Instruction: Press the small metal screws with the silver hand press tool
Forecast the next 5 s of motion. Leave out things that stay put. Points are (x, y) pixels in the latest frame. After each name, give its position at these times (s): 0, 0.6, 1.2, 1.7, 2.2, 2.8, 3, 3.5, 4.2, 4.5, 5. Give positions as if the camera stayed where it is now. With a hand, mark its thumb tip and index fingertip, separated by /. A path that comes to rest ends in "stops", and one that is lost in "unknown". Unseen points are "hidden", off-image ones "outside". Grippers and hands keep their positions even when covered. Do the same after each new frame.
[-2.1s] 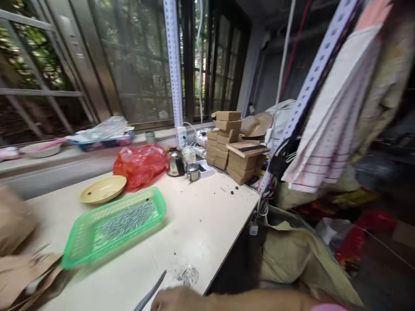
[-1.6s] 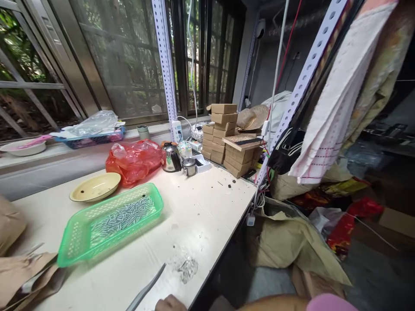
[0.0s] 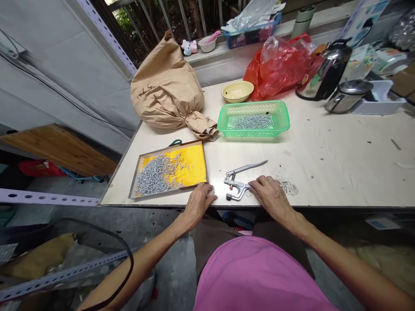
silver hand press tool: (240, 184) (241, 184) (241, 182) (242, 183) (242, 183) (243, 184) (242, 184) (244, 185) (248, 183) (249, 183) (256, 181)
small metal screw: (212, 191) (228, 188) (232, 187) (233, 189) (232, 191) (233, 193) (232, 194) (235, 195) (237, 194) (237, 194) hidden
left hand: (214, 196)/(215, 190) (231, 185)/(227, 190) (237, 186)/(229, 192) (238, 187)/(228, 194) (237, 189)/(228, 198) (238, 192)/(230, 199) (238, 193)/(231, 199) (238, 194)/(231, 199) (240, 192)/(234, 198) (241, 191)/(233, 199) (253, 191)/(254, 174)
right hand: (252, 188)/(251, 186) (252, 187)/(251, 185) (252, 187)/(251, 185) (253, 187)/(252, 186) (255, 187)/(251, 187) (253, 186)/(252, 187) (255, 171)/(250, 170) (256, 164)/(258, 166) (258, 189)/(253, 166) (261, 190)/(258, 169) (263, 192)/(260, 177)

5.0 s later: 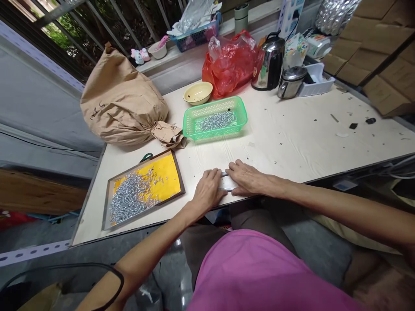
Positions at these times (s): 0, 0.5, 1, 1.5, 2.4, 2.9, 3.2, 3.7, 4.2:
silver hand press tool: (226, 182) (223, 180) (208, 188) (205, 186) (203, 194) (208, 194) stops
small metal screw: hidden hidden hidden hidden hidden hidden (179, 193) (203, 201) (203, 202)
left hand: (226, 192)/(224, 175) (224, 184)/(221, 184) (236, 198)/(234, 185) (245, 221)/(244, 210) (155, 181)/(158, 185) (154, 186)/(158, 189) (177, 191)/(177, 196) (206, 198)/(202, 205) (208, 201)/(200, 208)
right hand: (235, 191)/(231, 176) (227, 181)/(229, 180) (227, 175)/(227, 173) (206, 202)/(207, 204) (200, 156)/(193, 153) (222, 194)/(222, 197) (225, 194)/(223, 198) (226, 194)/(222, 196) (222, 198)/(218, 190)

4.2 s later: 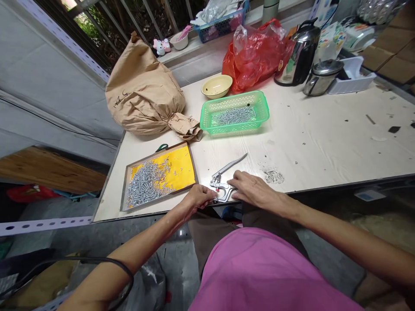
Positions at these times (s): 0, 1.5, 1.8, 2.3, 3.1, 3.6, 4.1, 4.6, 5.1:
silver hand press tool: (225, 185) (236, 176) (234, 173) (218, 186) (216, 175) (218, 175) (223, 184) (227, 183) (229, 181)
small metal screw: hidden hidden hidden hidden hidden (176, 175) (191, 184) (215, 189) (219, 190)
left hand: (221, 193)/(213, 200) (235, 180)/(231, 178) (235, 181)/(235, 173) (249, 204)/(254, 196) (171, 174)/(174, 176) (175, 179)/(178, 178) (193, 184)/(194, 184) (218, 186)/(214, 191) (224, 188)/(218, 194)
right hand: (236, 192)/(232, 184) (242, 177)/(243, 178) (241, 179)/(241, 170) (226, 173)/(226, 175) (207, 189)/(206, 190) (215, 194)/(213, 196) (208, 153)/(204, 152) (240, 184)/(239, 181) (244, 183)/(244, 186)

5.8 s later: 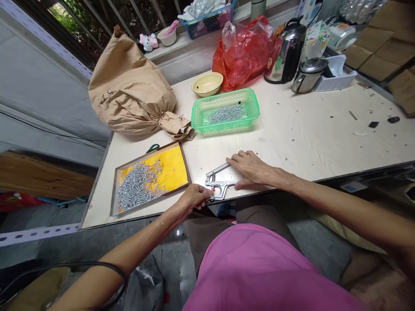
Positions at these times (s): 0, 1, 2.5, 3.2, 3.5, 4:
silver hand press tool: (221, 183) (231, 174) (208, 180) (210, 188) (211, 186) (215, 184)
left hand: (219, 192)/(209, 199) (231, 180)/(230, 173) (163, 181)/(167, 179) (155, 163)/(156, 165) (154, 161)/(157, 162) (209, 190)/(206, 195)
right hand: (236, 187)/(228, 163) (235, 178)/(235, 173) (204, 194)/(204, 197) (219, 145)/(213, 136) (223, 180)/(218, 178) (232, 185)/(232, 188)

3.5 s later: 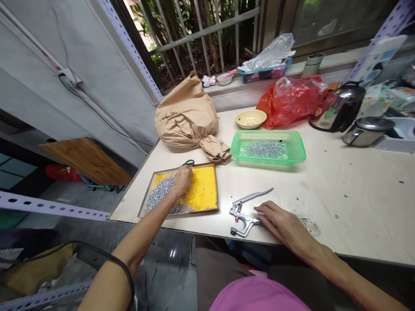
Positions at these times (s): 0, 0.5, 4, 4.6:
left hand: (191, 173)/(193, 175) (243, 220)/(238, 225) (228, 218)/(231, 224) (230, 216)/(231, 219)
right hand: (262, 216)/(254, 211) (268, 224)/(267, 228) unknown

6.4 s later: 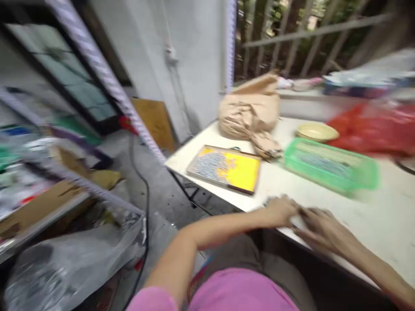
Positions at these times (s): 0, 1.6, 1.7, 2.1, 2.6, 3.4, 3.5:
silver hand press tool: (295, 216) hidden hidden hidden (298, 210) (281, 206) (283, 206)

